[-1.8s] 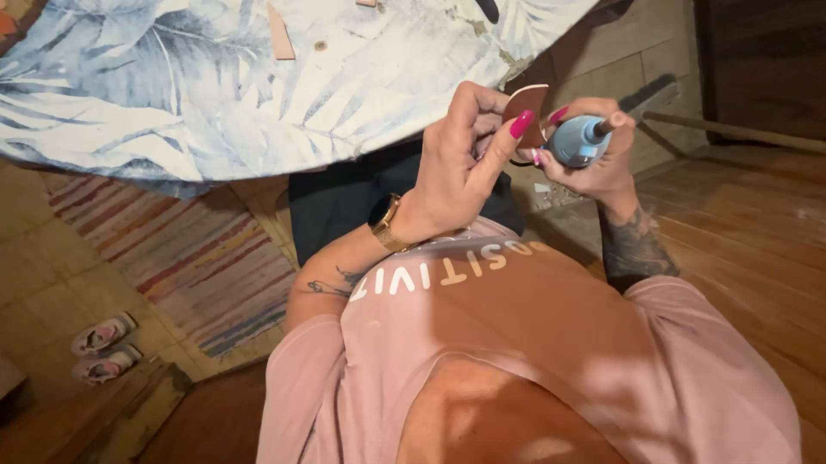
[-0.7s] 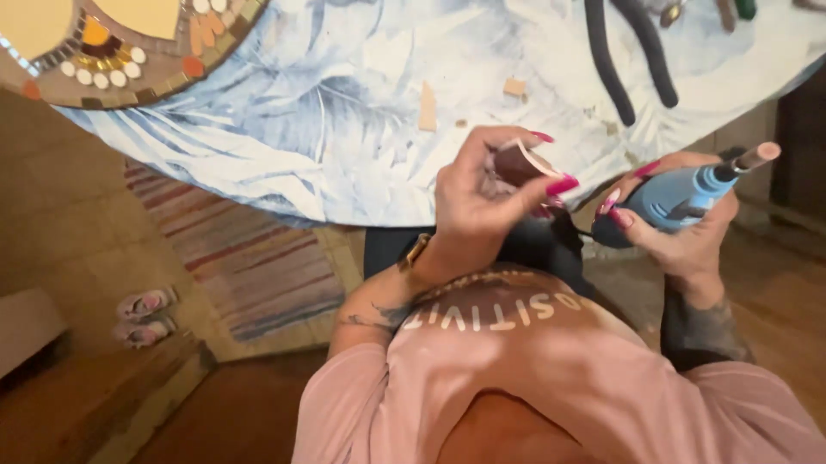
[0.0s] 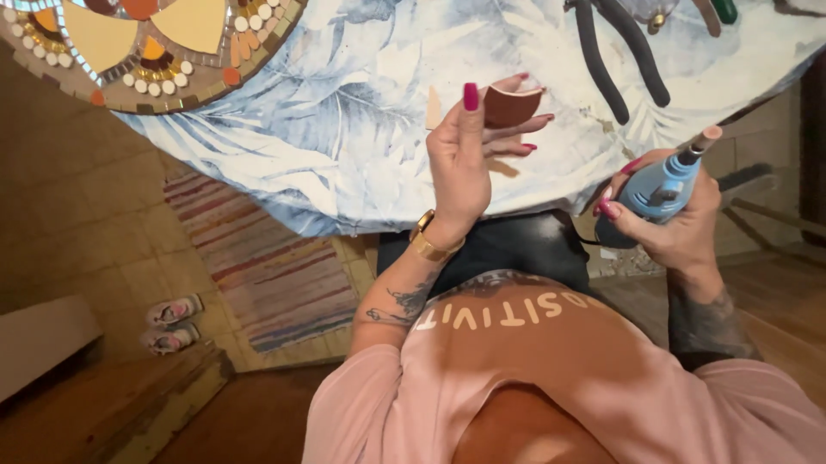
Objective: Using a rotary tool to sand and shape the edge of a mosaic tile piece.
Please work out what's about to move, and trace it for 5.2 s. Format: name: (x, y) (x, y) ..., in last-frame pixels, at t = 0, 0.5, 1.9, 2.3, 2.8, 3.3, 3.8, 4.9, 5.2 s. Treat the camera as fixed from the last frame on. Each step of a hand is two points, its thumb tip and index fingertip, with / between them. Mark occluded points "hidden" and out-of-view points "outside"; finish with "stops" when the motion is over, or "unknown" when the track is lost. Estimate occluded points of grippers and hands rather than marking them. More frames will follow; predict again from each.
brown curved tile piece: (511, 107) (531, 122) (606, 205) (640, 245) (696, 322) (632, 250) (552, 244) stops
blue rotary tool: (656, 191) (652, 189) (623, 205) (647, 260) (690, 347) (645, 258) (580, 227) (586, 228) (591, 228)
left hand: (475, 100)/(520, 83) (525, 137)/(540, 100) (596, 189)/(614, 168) (628, 233)/(659, 224) (697, 306)/(701, 306) (624, 237)/(650, 227) (545, 228)/(562, 214) stops
right hand: (607, 209)/(631, 174) (605, 206)/(631, 167) (586, 204)/(617, 180) (614, 267)/(647, 235) (655, 339)/(703, 322) (616, 264)/(646, 232) (550, 229)/(571, 204) (556, 234)/(581, 210) (561, 234)/(585, 207)

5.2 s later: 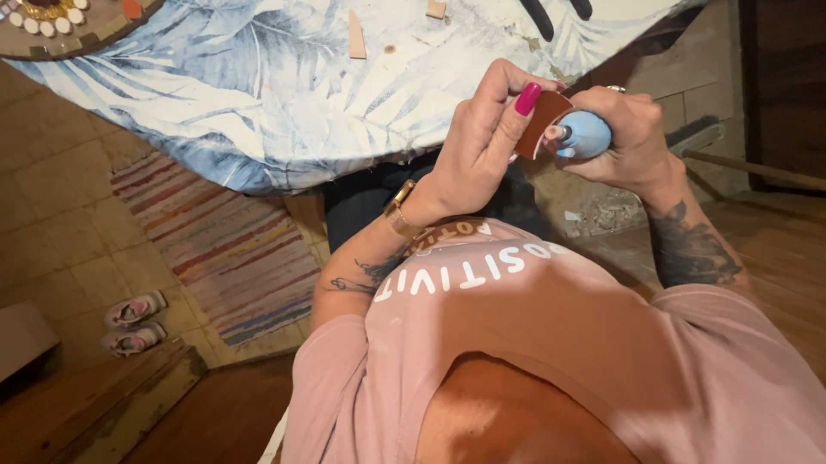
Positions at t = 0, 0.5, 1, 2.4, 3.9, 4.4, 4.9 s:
blue rotary tool: (582, 135) (585, 132) (585, 133) (585, 134) (576, 146) (573, 151) (577, 143)
right hand: (552, 150)/(573, 111) (553, 144)/(573, 108) (552, 148)/(572, 111) (551, 146)/(572, 111) (552, 164)/(560, 125) stops

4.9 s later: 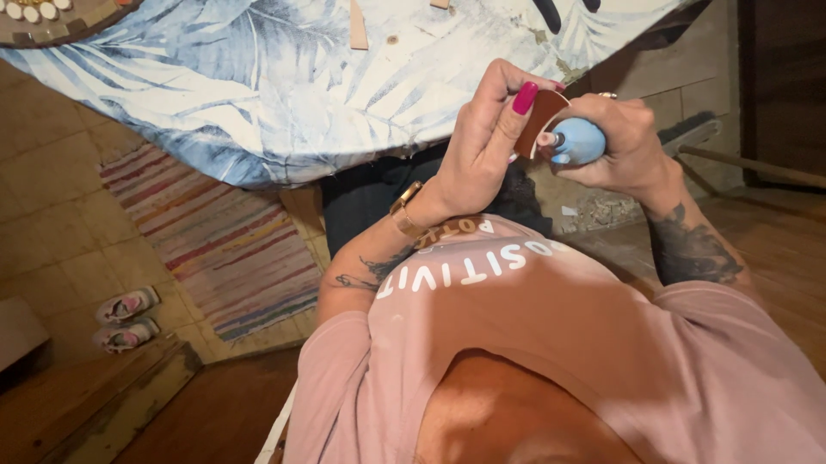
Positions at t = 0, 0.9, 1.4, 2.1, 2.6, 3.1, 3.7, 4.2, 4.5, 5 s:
blue rotary tool: (577, 140) (583, 134) (588, 130) (591, 130) (592, 131) (590, 132) (595, 129) (595, 128) (581, 141) (589, 131)
right hand: (548, 159)/(559, 119) (558, 149)/(572, 112) (558, 141)/(575, 110) (561, 142)/(578, 105) (559, 143)/(578, 108) (562, 147)/(577, 107) (562, 139)/(582, 103) (562, 138)/(583, 101) (559, 161)/(569, 118) (561, 145)/(575, 106)

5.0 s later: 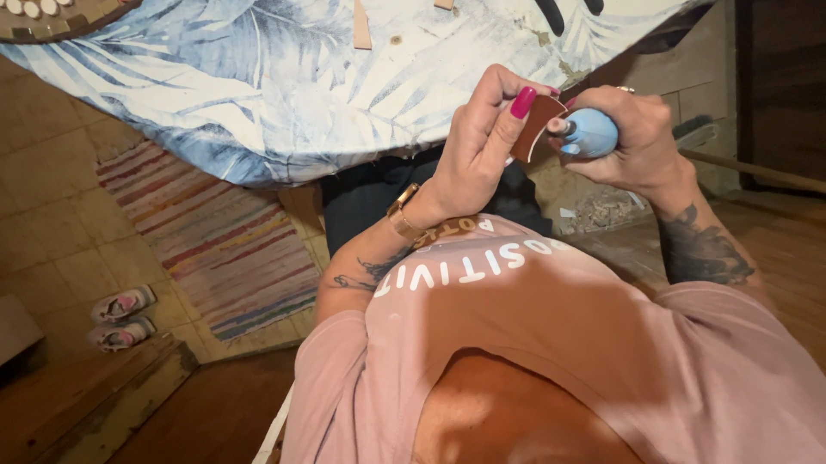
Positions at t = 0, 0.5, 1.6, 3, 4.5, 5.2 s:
brown curved tile piece: (536, 126) (535, 130) (502, 90) (549, 115) (547, 131) (544, 134)
blue rotary tool: (589, 133) (591, 135) (613, 112) (615, 117) (588, 136) (591, 135)
left hand: (525, 106)/(545, 95) (525, 111)/(544, 98) (536, 100)/(518, 93) (536, 111)/(528, 106) (534, 113)/(545, 99) (534, 115)/(540, 102)
right hand: (560, 146)/(575, 108) (558, 148)/(576, 114) (572, 127)/(612, 72) (571, 136)/(608, 81) (554, 147)/(576, 112) (554, 148)/(576, 112)

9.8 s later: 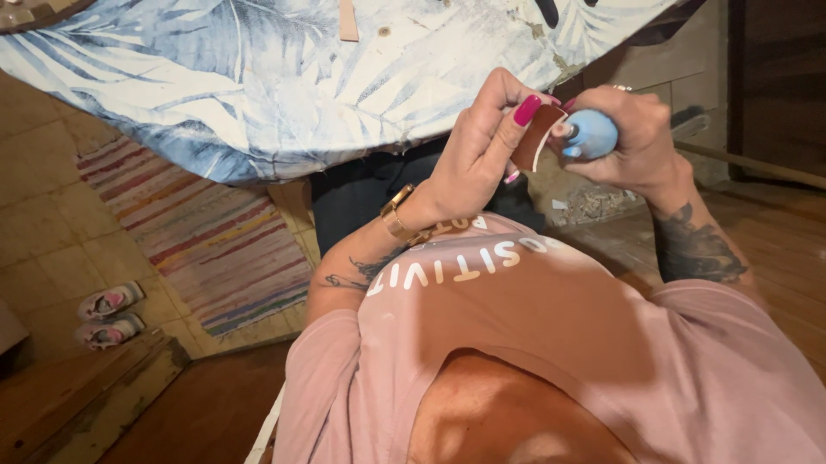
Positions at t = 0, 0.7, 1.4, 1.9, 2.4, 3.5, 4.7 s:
right hand: (557, 145)/(575, 110) (561, 159)/(575, 118) (563, 142)/(584, 108) (561, 142)/(581, 112) (563, 151)/(579, 114) (563, 147)/(583, 108) (571, 156)/(583, 115)

